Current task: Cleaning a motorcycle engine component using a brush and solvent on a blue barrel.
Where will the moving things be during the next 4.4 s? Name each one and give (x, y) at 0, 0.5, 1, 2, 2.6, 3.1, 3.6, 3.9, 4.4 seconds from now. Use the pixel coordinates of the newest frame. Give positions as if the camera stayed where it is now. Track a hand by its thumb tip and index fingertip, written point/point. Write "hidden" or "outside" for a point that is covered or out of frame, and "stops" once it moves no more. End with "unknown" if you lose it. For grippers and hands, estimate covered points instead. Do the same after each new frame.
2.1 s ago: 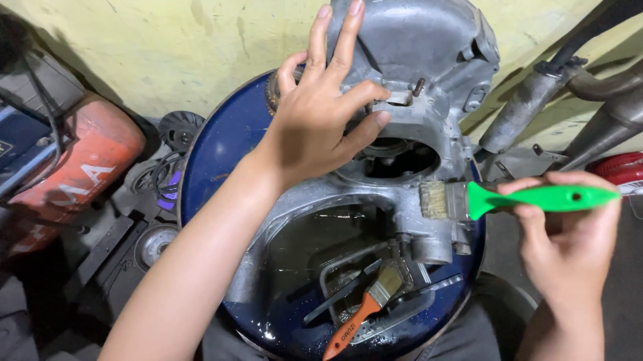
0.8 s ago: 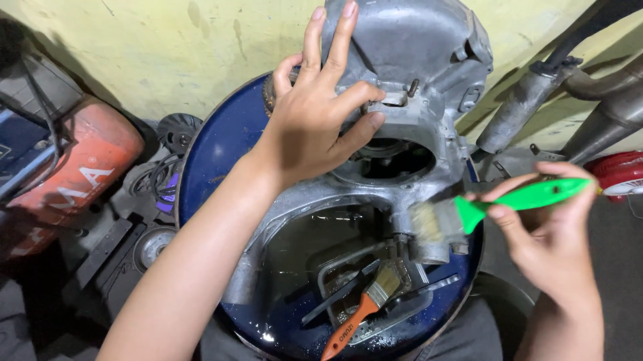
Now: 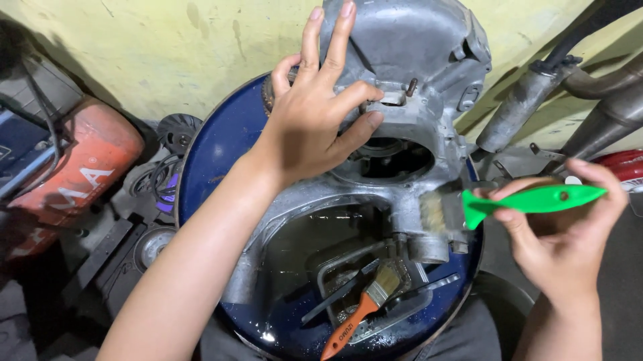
green-handled paintbrush: (510, 204) (528, 195) (535, 167) (505, 163) (510, 162) (532, 94) (525, 109) (522, 115) (538, 95)
right hand: (502, 214)/(564, 172) (517, 203)/(581, 228) (523, 176)/(596, 196) (513, 179)/(561, 206) (526, 185)/(567, 203) (554, 110)/(600, 112) (534, 116)/(585, 112) (528, 114)/(574, 115) (574, 103)/(573, 86)

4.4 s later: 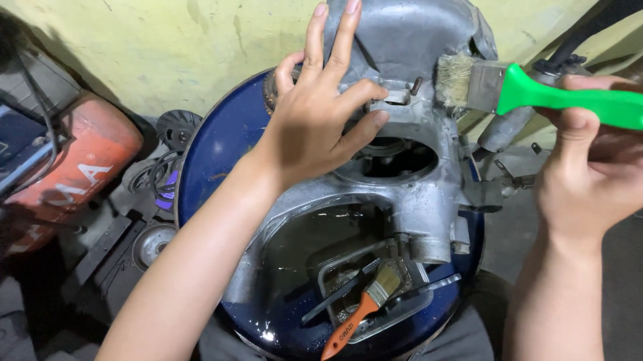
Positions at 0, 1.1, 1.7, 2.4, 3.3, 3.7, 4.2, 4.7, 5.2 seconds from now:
green-handled paintbrush: (545, 96) (535, 113) (542, 111) (521, 89) (538, 174) (505, 199) (502, 208) (452, 196) (500, 189)
right hand: (582, 105)/(580, 88) (561, 123)/(608, 97) (557, 137)/(606, 132) (544, 96)/(591, 95) (533, 184)/(573, 153) (492, 219)/(520, 182) (501, 225)/(519, 178) (455, 207)/(473, 173) (519, 199)/(531, 173)

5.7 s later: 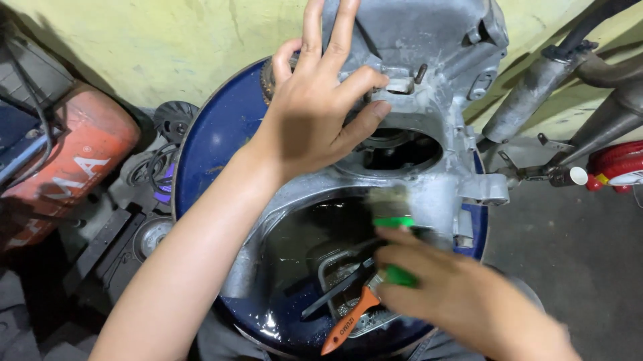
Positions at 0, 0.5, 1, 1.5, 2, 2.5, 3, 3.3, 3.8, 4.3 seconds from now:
green-handled paintbrush: (396, 238) (421, 231) (534, 190) (522, 205) (552, 168) (541, 144) (550, 163) (534, 202) (490, 186) (505, 200)
right hand: (407, 306)/(397, 295) (449, 270)/(411, 266) (531, 201)/(562, 168) (508, 221)/(537, 186) (565, 179)/(601, 176) (544, 172)/(593, 170) (570, 176)/(608, 165) (527, 217)/(558, 199) (501, 198)/(532, 173) (527, 199)/(549, 176)

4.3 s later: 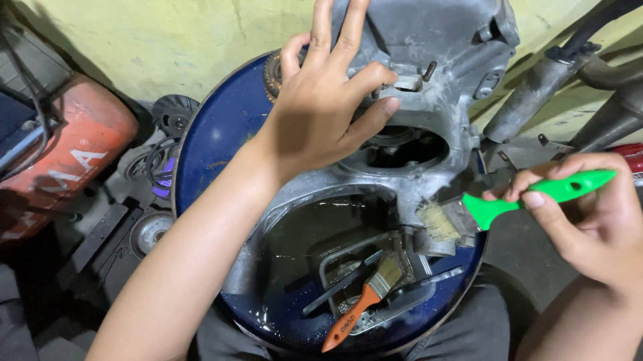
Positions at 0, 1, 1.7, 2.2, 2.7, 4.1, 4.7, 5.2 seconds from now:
green-handled paintbrush: (513, 202) (505, 228) (518, 209) (427, 238) (407, 237) (505, 211) (480, 208) (453, 224)
right hand: (535, 201)/(558, 178) (528, 235)/(522, 219) (539, 228)/(531, 242) (425, 297)/(415, 287) (400, 271)/(391, 267) (493, 227)/(519, 187) (473, 229)/(511, 203) (450, 255)/(453, 234)

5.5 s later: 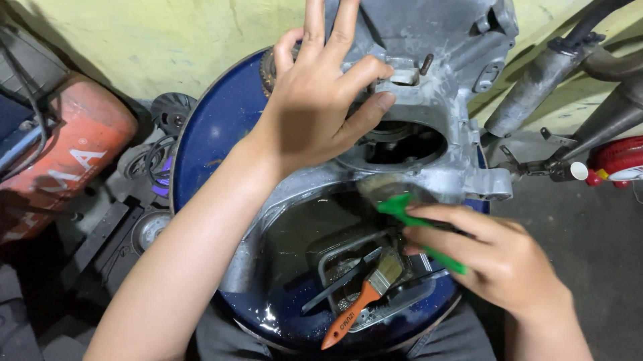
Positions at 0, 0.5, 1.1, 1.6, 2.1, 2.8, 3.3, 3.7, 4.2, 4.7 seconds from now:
green-handled paintbrush: (412, 220) (359, 223) (332, 228) (322, 234) (321, 226) (316, 237) (331, 226) (383, 202) (359, 216) (335, 223)
right hand: (419, 252)/(410, 236) (377, 260)/(359, 248) (343, 265)/(345, 263) (331, 267)/(328, 268) (333, 257)/(327, 252) (326, 267)/(330, 267) (339, 254)/(344, 261) (391, 229)/(395, 227) (364, 244)/(355, 222) (334, 252)/(347, 237)

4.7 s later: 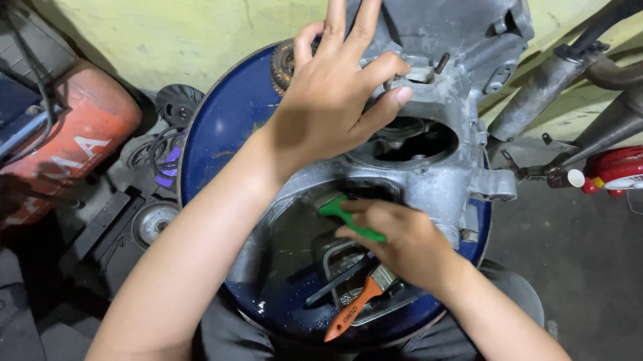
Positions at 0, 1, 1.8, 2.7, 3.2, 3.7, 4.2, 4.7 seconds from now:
green-handled paintbrush: (345, 215) (357, 214) (425, 211) (412, 224) (406, 226) (416, 222) (474, 228) (526, 202)
right hand: (343, 244)/(356, 229) (365, 239)/(350, 228) (414, 231)/(434, 222) (394, 270)/(380, 260) (391, 260)/(377, 258) (403, 259)/(388, 259) (466, 247)/(497, 222) (510, 215)/(567, 188)

